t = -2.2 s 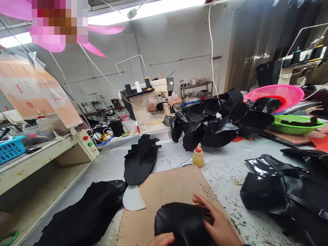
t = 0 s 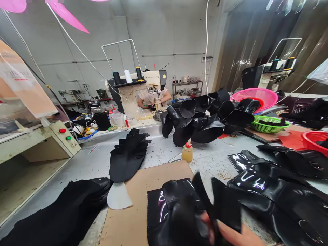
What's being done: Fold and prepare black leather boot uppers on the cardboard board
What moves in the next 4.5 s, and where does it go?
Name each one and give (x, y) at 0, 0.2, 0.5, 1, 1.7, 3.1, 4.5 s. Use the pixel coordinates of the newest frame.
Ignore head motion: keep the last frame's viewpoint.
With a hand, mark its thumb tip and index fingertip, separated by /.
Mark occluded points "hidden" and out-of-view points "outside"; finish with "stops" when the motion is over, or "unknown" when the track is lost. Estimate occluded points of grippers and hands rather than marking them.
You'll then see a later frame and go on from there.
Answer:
black leather boot upper with buckle strap: (187, 215) (186, 218) (185, 221) (181, 234) (177, 229) (186, 242) outside

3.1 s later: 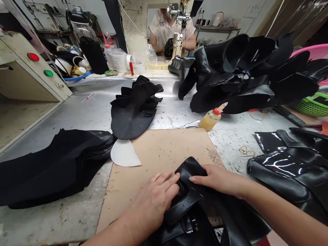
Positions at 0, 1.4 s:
black leather boot upper with buckle strap: (200, 208) (201, 219)
left hand: (169, 191)/(178, 193) (181, 203)/(188, 185)
right hand: (190, 178)/(188, 181) (210, 199)/(209, 198)

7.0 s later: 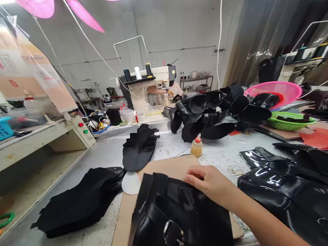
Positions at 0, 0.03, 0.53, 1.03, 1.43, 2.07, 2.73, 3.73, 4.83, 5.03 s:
black leather boot upper with buckle strap: (179, 213) (179, 217) (175, 229) (175, 227) (182, 225) (188, 241) (188, 241) (187, 236) (194, 234) (197, 232)
right hand: (180, 172)/(186, 183) (180, 176)/(188, 186) (180, 186)/(179, 188) (181, 216)/(184, 221) (189, 213)/(200, 227) (193, 217)/(204, 229) (192, 234)/(184, 222) (199, 239)/(189, 224) (200, 229)/(207, 243) (209, 245)/outside

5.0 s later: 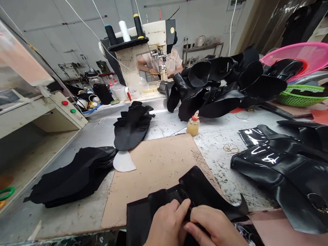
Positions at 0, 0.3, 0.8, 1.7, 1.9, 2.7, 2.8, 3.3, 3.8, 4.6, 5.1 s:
black leather boot upper with buckle strap: (180, 206) (184, 209) (184, 210) (181, 210) (180, 209) (176, 212) (176, 212) (173, 214) (170, 213) (166, 210) (176, 172)
left hand: (185, 219)/(188, 200) (192, 222)/(191, 206) (187, 222)/(189, 200) (190, 221)/(184, 230) (186, 224)/(180, 227) (183, 239)/(189, 243) (187, 239)/(191, 242) (178, 243)/(186, 242) outside/(175, 224) (168, 236)/(171, 229) (143, 179)/(156, 171)
right hand: (189, 222)/(197, 235) (204, 193)/(212, 209) (196, 204)/(199, 218) (196, 201)/(198, 212) (192, 222)/(188, 221) (196, 235)/(190, 223) (194, 237)/(186, 226) (186, 238)/(185, 230) (180, 231)/(181, 226) (185, 213)/(180, 201) (217, 177)/(196, 172)

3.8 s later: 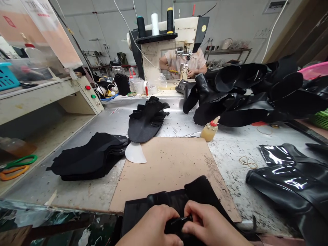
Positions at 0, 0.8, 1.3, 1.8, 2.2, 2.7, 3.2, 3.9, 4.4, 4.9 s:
black leather boot upper with buckle strap: (178, 210) (176, 206) (196, 171) (178, 180) (174, 176) (175, 178) (182, 193) (183, 199) stops
left hand: (180, 245)/(182, 222) (177, 232)/(180, 226) (160, 172)/(174, 167) (191, 216)/(194, 214) (183, 195)/(184, 198) (162, 156)/(166, 152) (147, 198)/(156, 187) (168, 205)/(168, 216) (169, 210)/(166, 224) (170, 211)/(165, 225)
right hand: (187, 230)/(189, 226) (195, 215)/(190, 202) (246, 186)/(220, 176) (205, 214)/(201, 216) (192, 205)/(194, 198) (187, 203)/(185, 208) (191, 208)/(189, 217) (185, 220)/(188, 229) (179, 218)/(190, 231) (180, 213)/(187, 231)

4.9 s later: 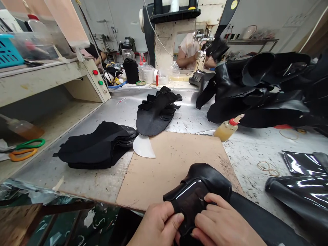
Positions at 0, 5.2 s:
black leather boot upper with buckle strap: (200, 200) (245, 194)
right hand: (195, 218)/(202, 237) (283, 201)/(272, 204)

